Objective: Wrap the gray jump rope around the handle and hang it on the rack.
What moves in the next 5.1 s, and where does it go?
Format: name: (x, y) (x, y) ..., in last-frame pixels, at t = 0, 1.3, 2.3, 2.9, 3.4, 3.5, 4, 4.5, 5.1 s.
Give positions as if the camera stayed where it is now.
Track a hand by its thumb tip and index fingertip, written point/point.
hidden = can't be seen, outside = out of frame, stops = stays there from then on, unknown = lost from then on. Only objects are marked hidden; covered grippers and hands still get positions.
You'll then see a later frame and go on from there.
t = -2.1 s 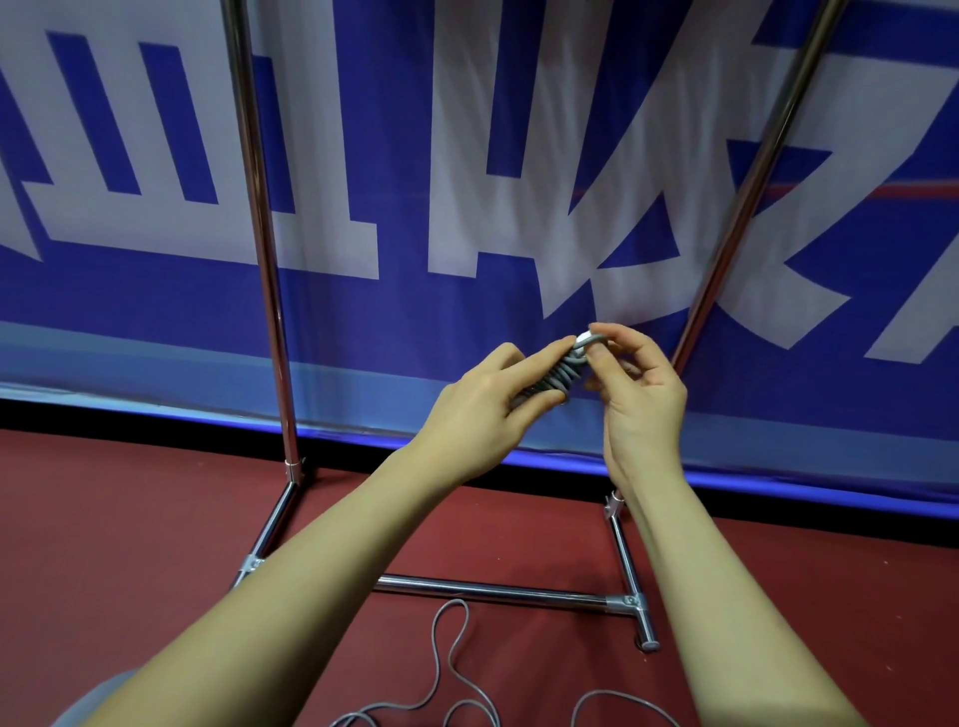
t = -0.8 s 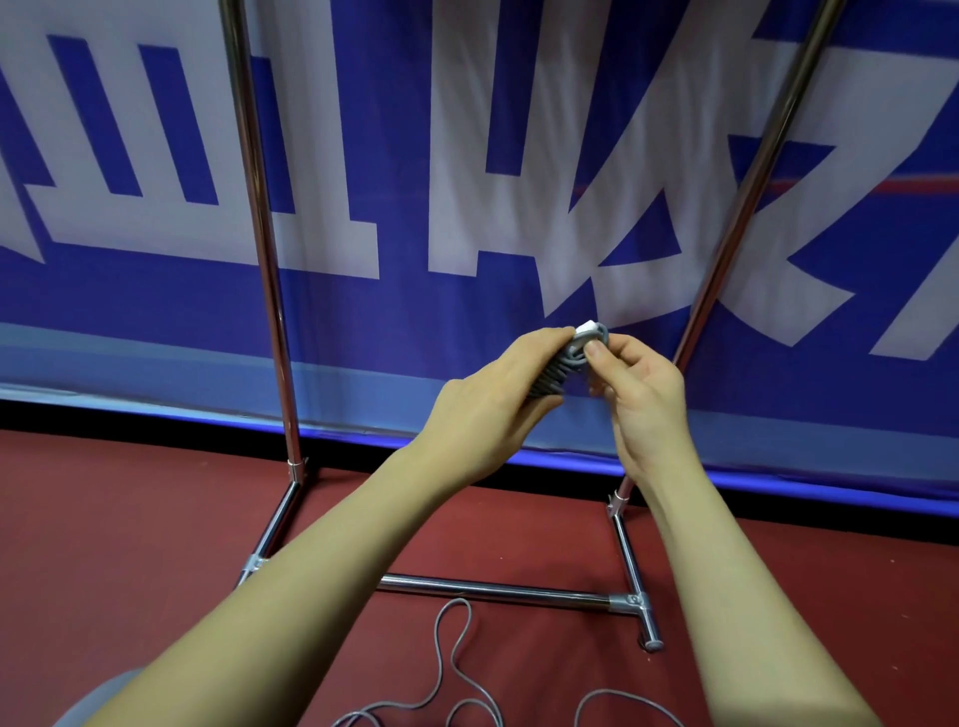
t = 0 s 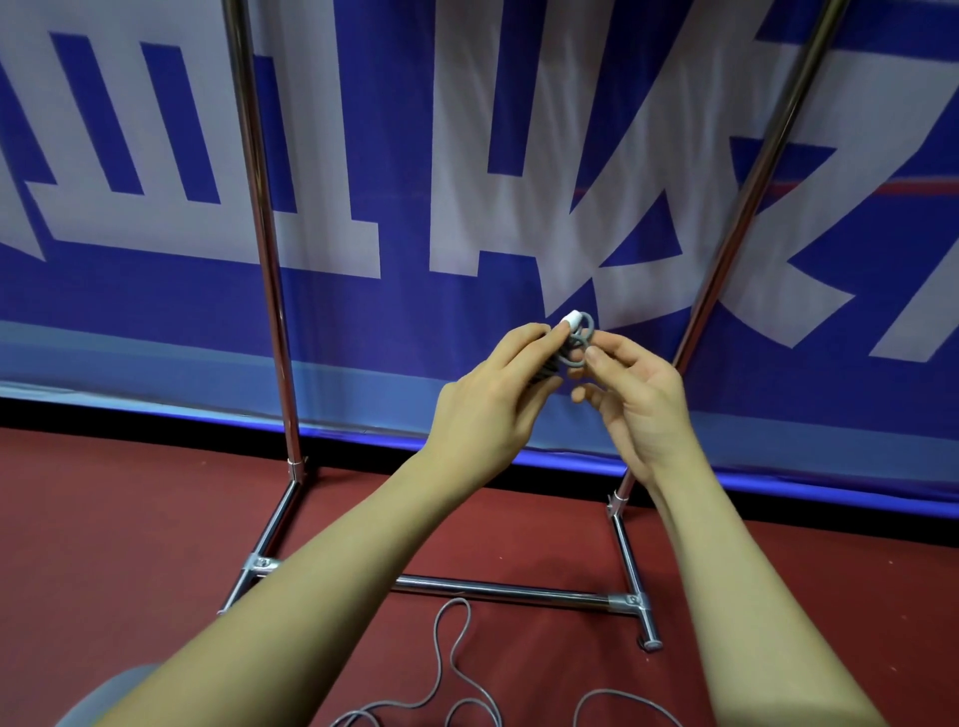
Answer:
gray jump rope with white handles: (560, 357) (567, 379) (557, 377) (552, 372) (561, 360) (565, 360) (550, 349) (546, 361) (548, 352)
left hand: (551, 375)/(568, 320) (570, 403)/(583, 350) (552, 395)/(559, 345) (550, 392)/(563, 352) (557, 374)/(569, 317) (562, 376)/(577, 317) (537, 372)/(562, 333) (544, 378)/(563, 336) (547, 369)/(565, 313)
right hand: (584, 351)/(574, 334) (587, 359)/(599, 370) (585, 354)/(584, 365) (588, 356)/(582, 368) (594, 347)/(595, 334) (595, 347)/(596, 337) (587, 349)/(584, 351) (586, 363)/(589, 360) (585, 349)/(593, 354)

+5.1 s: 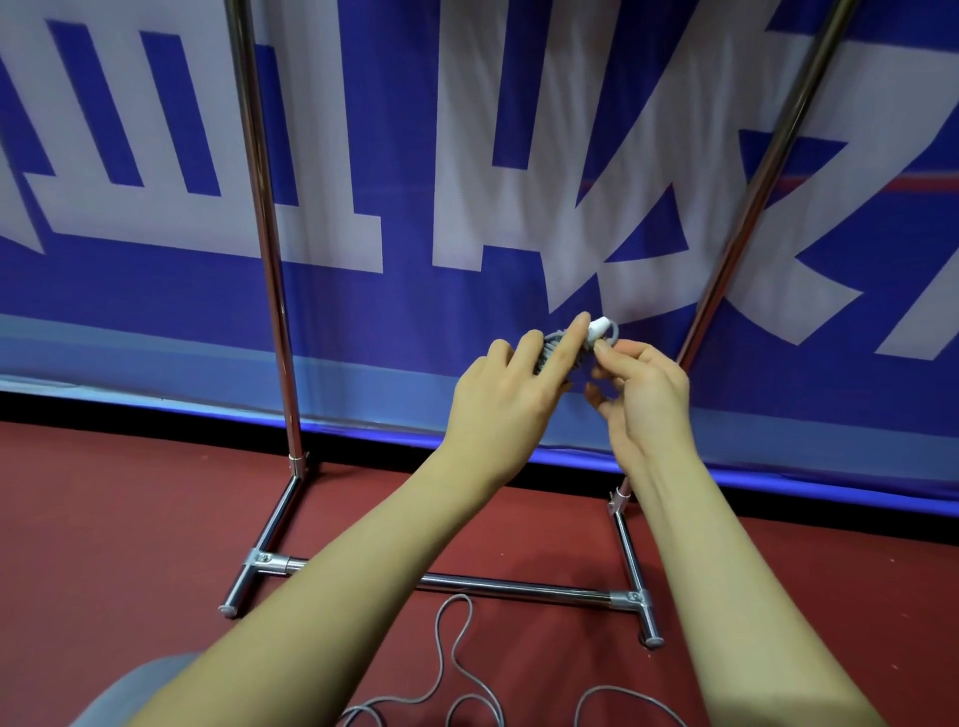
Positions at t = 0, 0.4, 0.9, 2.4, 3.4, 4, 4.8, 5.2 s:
gray jump rope with white handles: (554, 348) (571, 348) (570, 349) (537, 370) (538, 376) (548, 370) (538, 396) (542, 371)
left hand: (553, 365)/(573, 309) (566, 364)/(571, 307) (575, 361)/(576, 305) (538, 387)/(530, 318) (538, 387)/(531, 321) (543, 428)/(518, 341) (548, 402)/(539, 330) (548, 375)/(540, 290)
right hand: (592, 345)/(600, 350) (598, 336)/(601, 319) (604, 330)/(606, 325) (558, 371)/(552, 373) (569, 374)/(567, 375) (575, 362)/(567, 372) (581, 365)/(575, 368) (586, 335)/(579, 334)

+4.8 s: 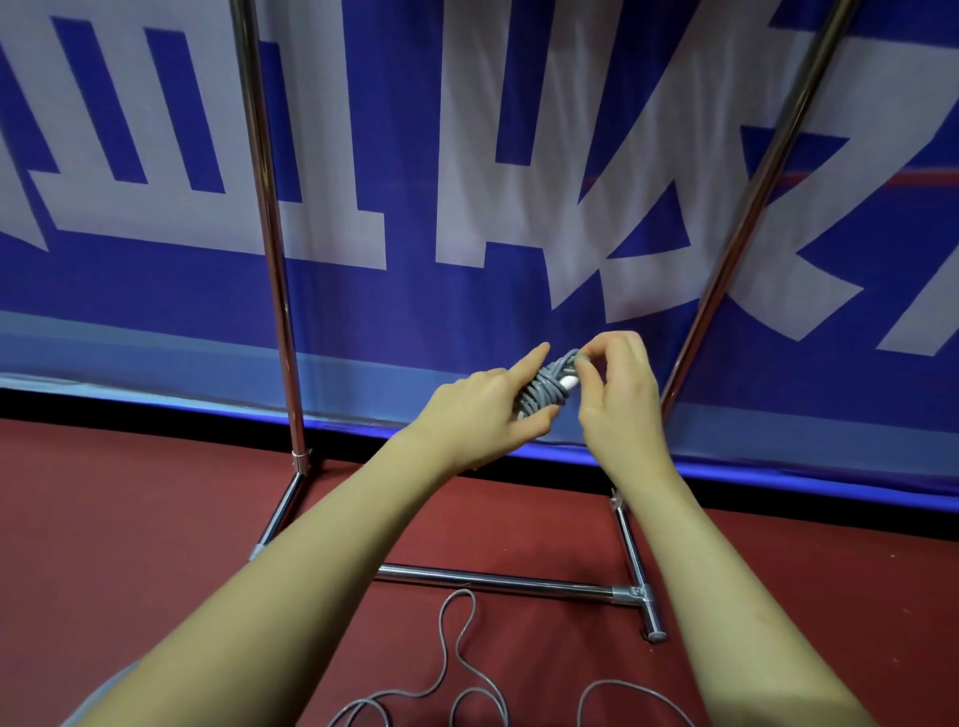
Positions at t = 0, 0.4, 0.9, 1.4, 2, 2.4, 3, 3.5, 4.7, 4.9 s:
gray jump rope with white handles: (542, 390) (547, 365) (535, 371) (543, 370) (569, 385) (555, 338) outside outside outside outside
left hand: (552, 396)/(543, 325) (553, 369)/(544, 284) (546, 375)/(532, 300) (551, 375)/(542, 300) (549, 437)/(540, 356) (563, 373)/(539, 285) (729, 89)/outside outside outside outside
right hand: (585, 359)/(579, 362) (591, 329)/(583, 328) (561, 334)/(560, 340) (570, 342)/(565, 344) (611, 338)/(605, 336) (605, 270)/(601, 274) outside outside outside outside

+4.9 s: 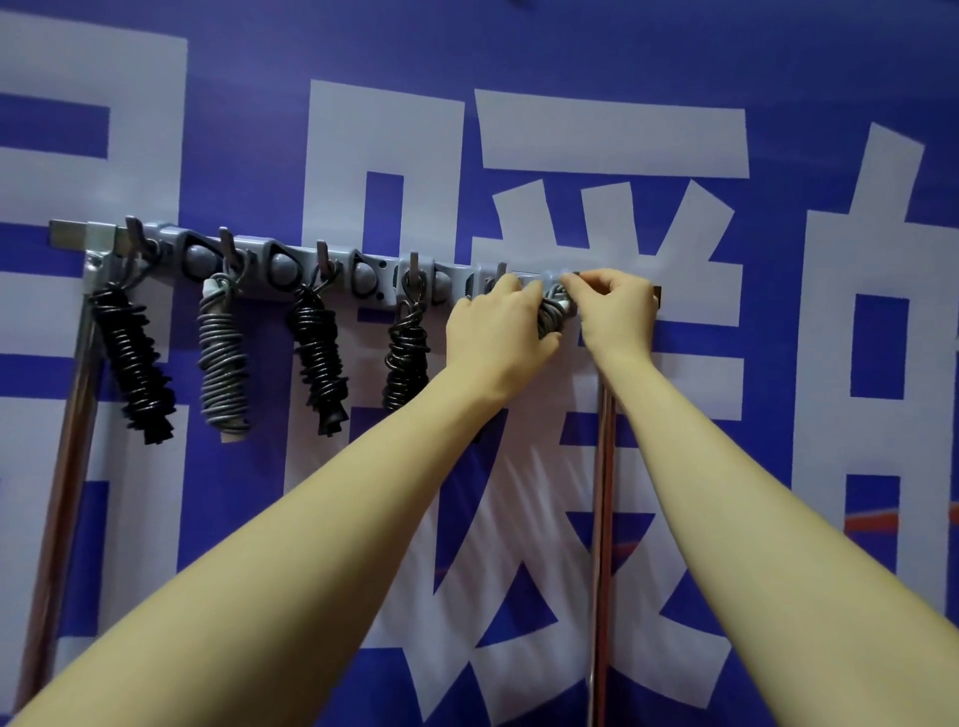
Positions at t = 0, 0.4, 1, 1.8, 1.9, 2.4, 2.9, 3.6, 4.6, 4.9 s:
gray jump rope with white handles: (550, 312) (561, 339) (557, 351) (572, 382) stops
left hand: (555, 315)/(538, 282) (549, 386)/(524, 338) (559, 387)/(535, 349) outside/(349, 725) outside outside outside outside outside outside
right hand: (568, 268)/(565, 277) (564, 274)/(566, 278) (569, 280)/(569, 277) outside/(467, 708) outside outside outside outside outside outside

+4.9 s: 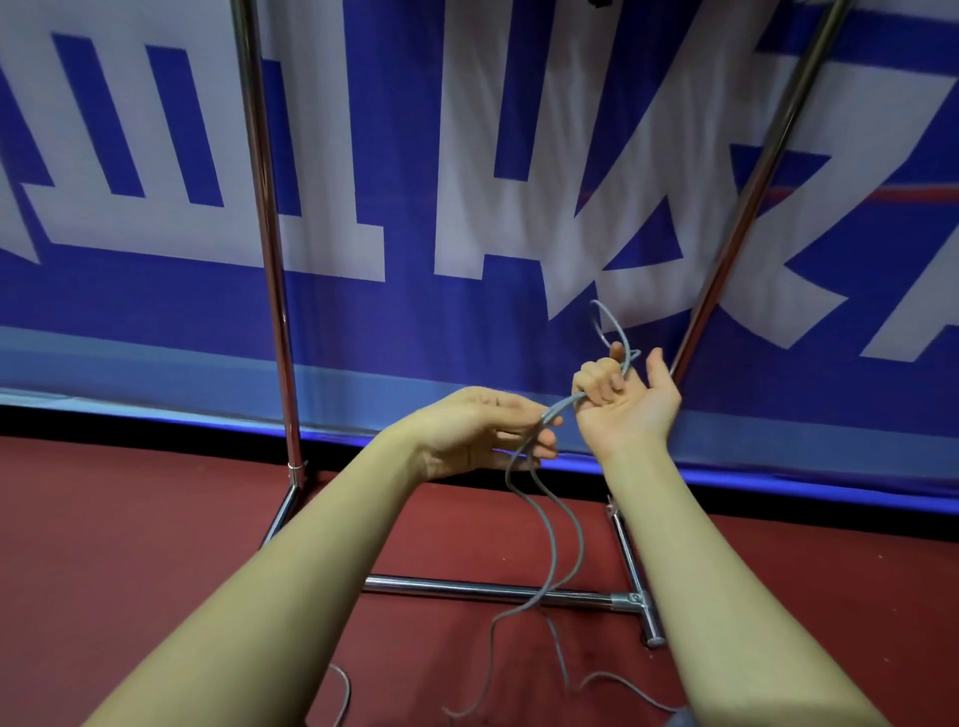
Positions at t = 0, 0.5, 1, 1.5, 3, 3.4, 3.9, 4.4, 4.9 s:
gray jump rope with white handles: (539, 487) (507, 460) (525, 461) (536, 460) (522, 479) (508, 479) (522, 468) (534, 502) (500, 501)
left hand: (537, 411)/(559, 428) (483, 314)/(491, 312) (456, 336)/(503, 365) (547, 423)/(566, 435) (540, 424)/(557, 431) (482, 333)/(498, 326) (435, 331)/(463, 345) (546, 431)/(563, 432) (483, 341)/(489, 338)
right hand: (646, 343)/(614, 350) (532, 374)/(483, 437) (569, 331)/(567, 379) (652, 357)/(631, 364) (620, 354)/(612, 362) (535, 387)/(493, 433) (533, 368)/(521, 393) (622, 345)/(616, 349) (526, 393)/(494, 423)

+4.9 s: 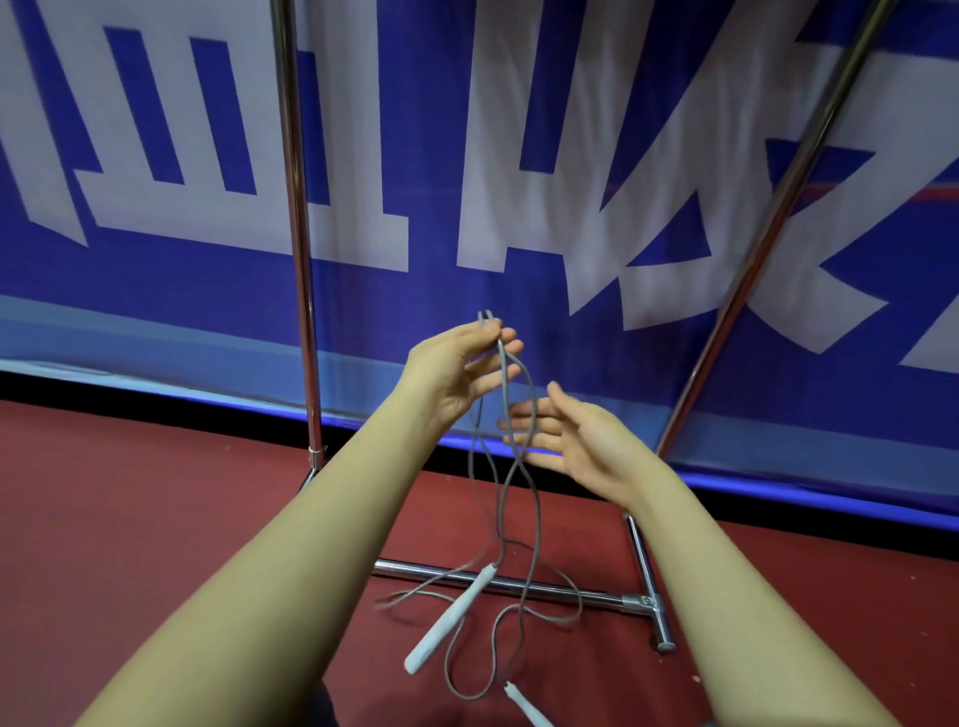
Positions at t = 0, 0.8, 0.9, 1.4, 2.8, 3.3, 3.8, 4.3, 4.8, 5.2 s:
gray jump rope with white handles: (509, 487) (516, 510) (511, 503) (517, 495) (476, 492) (491, 487) (485, 462) (483, 443) (482, 400) (492, 368)
left hand: (501, 331)/(507, 328) (504, 383)/(529, 420) (528, 392)/(555, 437) (536, 369)/(540, 371) (526, 431)/(525, 438) (526, 380)/(529, 417) (540, 381)/(520, 399) (479, 295)/(482, 341) (425, 311)/(439, 325) (387, 293)/(424, 332)
right hand: (542, 385)/(509, 413) (570, 368)/(559, 355) (587, 360)/(578, 344) (584, 373)/(560, 377) (566, 364)/(551, 359) (546, 372)/(552, 402) (591, 346)/(579, 372) (540, 377)/(520, 379) (529, 401)/(517, 400) (534, 381)/(527, 367)

